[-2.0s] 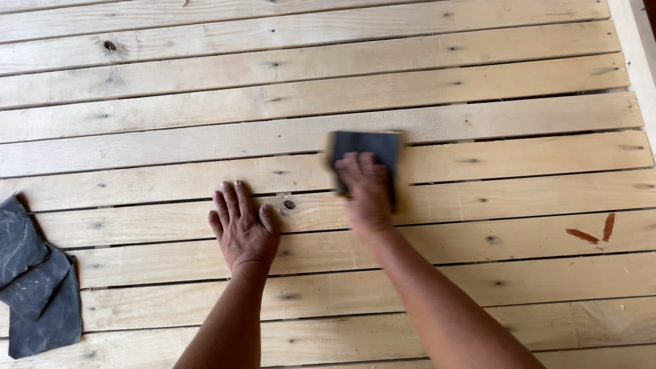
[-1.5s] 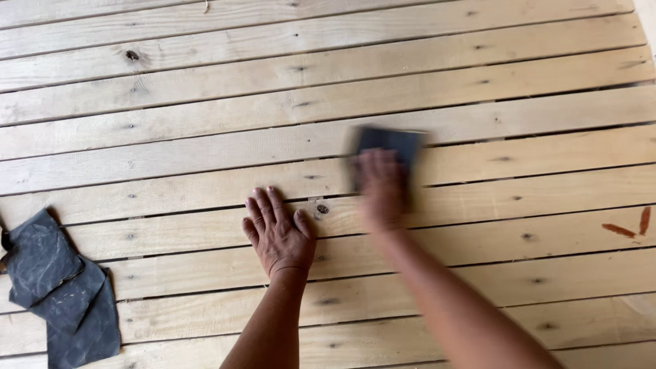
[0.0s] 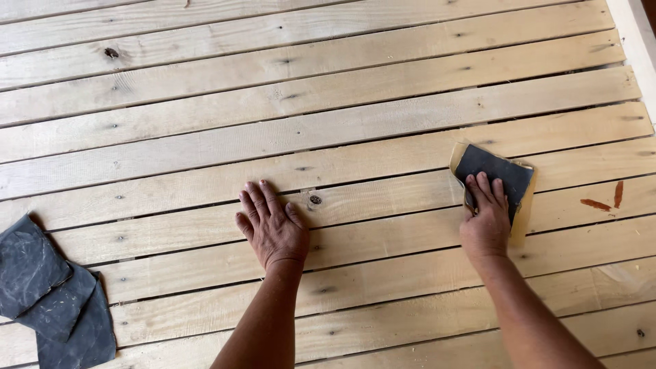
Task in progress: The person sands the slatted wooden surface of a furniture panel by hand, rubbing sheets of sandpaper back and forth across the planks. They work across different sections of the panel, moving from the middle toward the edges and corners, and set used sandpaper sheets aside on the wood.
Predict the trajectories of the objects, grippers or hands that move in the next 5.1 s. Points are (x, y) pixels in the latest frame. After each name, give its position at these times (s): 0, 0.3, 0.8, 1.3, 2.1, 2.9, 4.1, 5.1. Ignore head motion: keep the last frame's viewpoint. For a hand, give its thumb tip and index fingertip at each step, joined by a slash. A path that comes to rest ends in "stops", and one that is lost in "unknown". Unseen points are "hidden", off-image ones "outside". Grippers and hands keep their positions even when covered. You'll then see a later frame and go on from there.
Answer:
dark gray sandpaper stacked on a tan sheet: (492, 190) (367, 218) (426, 217) (502, 197) (603, 200) (441, 225) (407, 223) (336, 239)
left hand: (287, 203)/(260, 181) (284, 202)/(256, 180) (272, 202)/(244, 179) (394, 197)/(364, 170) (404, 196)/(383, 168) (325, 217)/(301, 190) (263, 240)/(233, 217) (341, 267)/(354, 231)
right hand: (466, 198)/(466, 169) (369, 241)/(354, 220) (432, 237)/(416, 212) (485, 208)/(489, 187) (579, 216)/(583, 187) (434, 240)/(427, 214) (388, 225)/(385, 207) (543, 277)/(582, 271)

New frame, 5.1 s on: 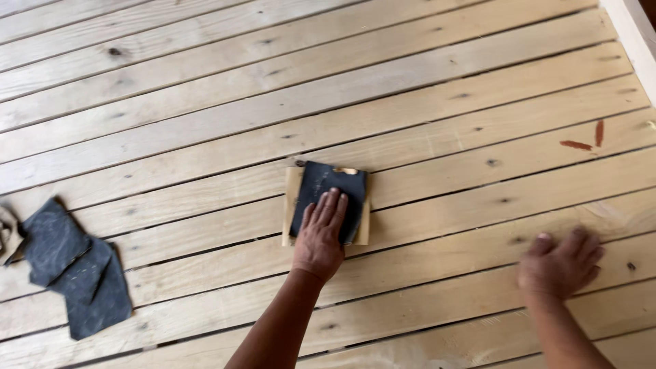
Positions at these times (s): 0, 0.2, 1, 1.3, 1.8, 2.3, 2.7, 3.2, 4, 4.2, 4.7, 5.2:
dark gray sandpaper stacked on a tan sheet: (328, 205) (321, 211) (381, 166) (403, 239) (443, 224) (488, 176) (522, 152) (550, 153) (578, 188) (493, 226) (429, 220) (431, 216)
left hand: (335, 231)/(345, 195) (334, 242)/(340, 202) (398, 193)/(405, 156) (411, 258)/(431, 217) (448, 251)/(473, 215) (493, 210)/(514, 178) (530, 185)/(548, 152) (567, 185)/(582, 147) (586, 227)/(610, 193) (522, 257)/(537, 218) (441, 245)/(456, 209) (438, 245)/(456, 212)
right hand: (543, 230)/(584, 221) (532, 240)/(572, 231) (519, 250)/(561, 242) (516, 250)/(557, 243) (513, 249)/(553, 242) (507, 252)/(544, 244) (604, 240)/(623, 217) (621, 237)/(640, 211) (613, 235)/(639, 214) (617, 236)/(643, 212) (624, 232)/(646, 208) (641, 219)/outside

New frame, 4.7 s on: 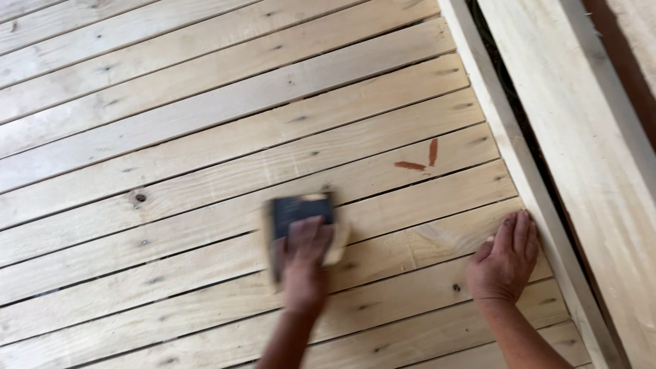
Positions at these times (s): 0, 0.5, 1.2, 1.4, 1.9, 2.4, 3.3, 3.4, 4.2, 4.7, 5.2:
dark gray sandpaper stacked on a tan sheet: (302, 237) (309, 232) (164, 269) (222, 255) (148, 262) (135, 276) (229, 288) (248, 282) (152, 302) (153, 280) (195, 274)
left hand: (317, 260)/(328, 224) (317, 260)/(330, 227) (201, 284)/(192, 252) (246, 278)/(245, 245) (177, 278)/(174, 243) (162, 285)/(175, 261) (238, 308)/(237, 274) (252, 318)/(259, 284) (180, 324)/(181, 285) (182, 307)/(178, 267) (214, 300)/(218, 263)
right hand: (490, 239)/(510, 214) (502, 227)/(521, 205) (330, 270)/(359, 247) (333, 268)/(364, 245) (338, 270)/(370, 246) (342, 268)/(373, 244) (346, 267)/(376, 243) stops

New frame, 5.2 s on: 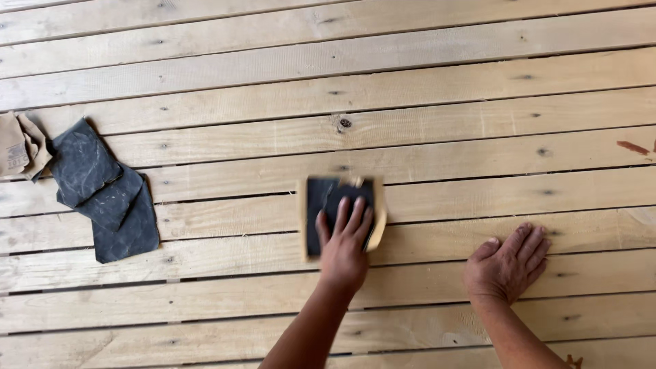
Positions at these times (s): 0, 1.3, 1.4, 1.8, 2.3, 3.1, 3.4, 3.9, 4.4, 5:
dark gray sandpaper stacked on a tan sheet: (340, 217) (419, 250) (420, 252) (452, 247) (487, 231) (540, 211) (542, 242) (564, 224) (554, 213) (498, 240)
left hand: (356, 246)/(367, 211) (433, 277)/(454, 242) (436, 280)/(455, 246) (466, 270)/(486, 235) (500, 264)/(522, 226) (560, 241)/(577, 210) (559, 267)/(584, 236) (576, 259)/(601, 230) (561, 250)/(586, 219) (507, 267)/(537, 236)
right hand: (492, 239)/(529, 223) (494, 253)/(517, 229) (533, 259)/(561, 238) (614, 268)/(655, 260) (606, 269)/(647, 260) (598, 269)/(638, 262) stops

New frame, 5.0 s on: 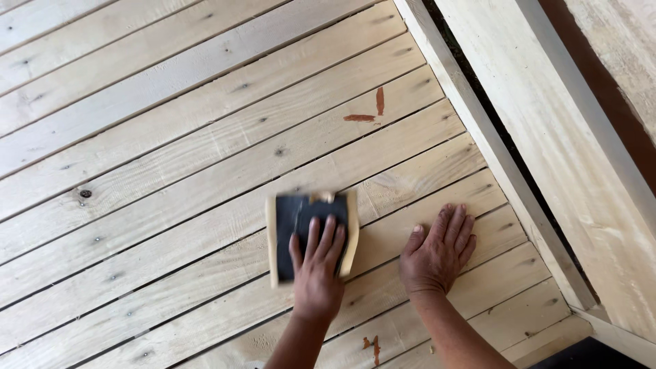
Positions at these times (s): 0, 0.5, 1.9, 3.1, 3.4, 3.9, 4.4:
dark gray sandpaper stacked on a tan sheet: (312, 237) (294, 248) (270, 199) (311, 226) (177, 299) (213, 265) (336, 220)
left hand: (331, 258)/(344, 219) (317, 270)/(327, 229) (289, 234)/(295, 198) (318, 258)/(327, 224) (233, 278)/(207, 251) (263, 266)/(251, 230) (363, 244)/(368, 208)
right hand: (418, 227)/(450, 206) (420, 226)/(451, 204) (428, 221)/(459, 200) (429, 218)/(461, 197) (428, 218)/(458, 197) (447, 221)/(464, 189) (450, 222)/(466, 191)

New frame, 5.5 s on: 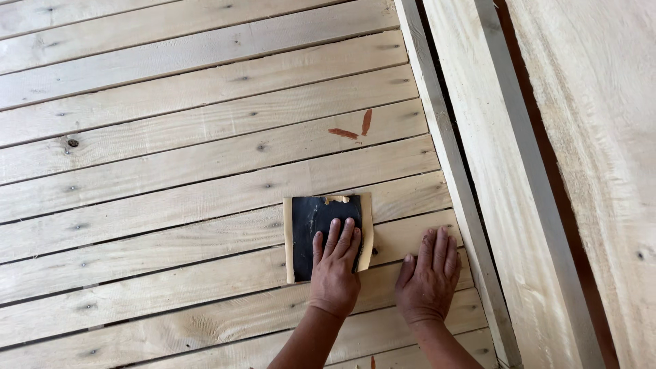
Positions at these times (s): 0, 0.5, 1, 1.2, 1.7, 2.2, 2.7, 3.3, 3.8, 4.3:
dark gray sandpaper stacked on a tan sheet: (327, 237) (338, 236) (325, 236) (325, 203) (309, 207) (314, 215) (355, 216) (395, 195) (279, 179) (226, 172)
left hand: (348, 258)/(357, 223) (358, 255)/(368, 221) (349, 256)/(358, 218) (348, 228)/(353, 191) (327, 227)/(337, 192) (334, 240)/(343, 204) (377, 239)/(391, 205) (418, 225)/(431, 192) (319, 184)/(314, 146) (269, 164)/(266, 144)
right hand: (409, 255)/(433, 229) (409, 256)/(432, 230) (409, 256)/(432, 230) (408, 256)/(432, 230) (406, 256)/(429, 230) (406, 257)/(429, 230) (406, 257)/(429, 232) (388, 264)/(426, 232) (404, 259)/(427, 233) (404, 261)/(427, 235)

